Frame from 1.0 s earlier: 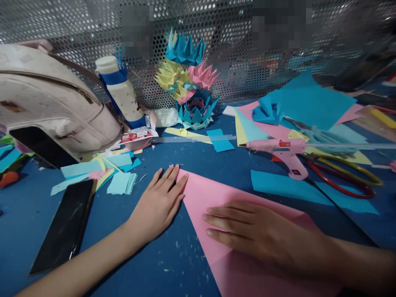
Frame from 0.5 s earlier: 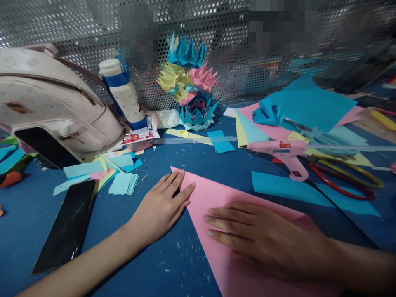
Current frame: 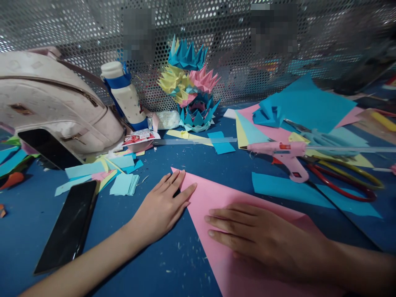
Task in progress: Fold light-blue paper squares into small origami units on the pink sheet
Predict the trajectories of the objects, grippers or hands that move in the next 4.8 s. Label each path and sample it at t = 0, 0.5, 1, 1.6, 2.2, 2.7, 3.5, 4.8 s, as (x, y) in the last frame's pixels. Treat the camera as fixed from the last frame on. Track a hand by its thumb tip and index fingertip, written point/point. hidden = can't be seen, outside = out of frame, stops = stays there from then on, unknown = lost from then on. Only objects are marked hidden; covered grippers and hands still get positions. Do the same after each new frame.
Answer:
pink paper sheet: (249, 239) (251, 242) (258, 258) (261, 265) (257, 266) (258, 263) (262, 265) (258, 253)
left hand: (186, 201)/(195, 185) (186, 199)/(193, 181) (182, 200)/(191, 184) (182, 201)/(192, 185) (182, 202)/(192, 186) (185, 211)/(194, 194) (187, 229)/(197, 208) (186, 225)/(198, 206)
right hand: (240, 248)/(210, 236) (240, 251)/(210, 239) (234, 257)/(210, 241) (233, 264)/(210, 246) (230, 267)/(208, 248) (230, 268)/(208, 248) (189, 189)/(179, 179) (234, 196)/(226, 196)

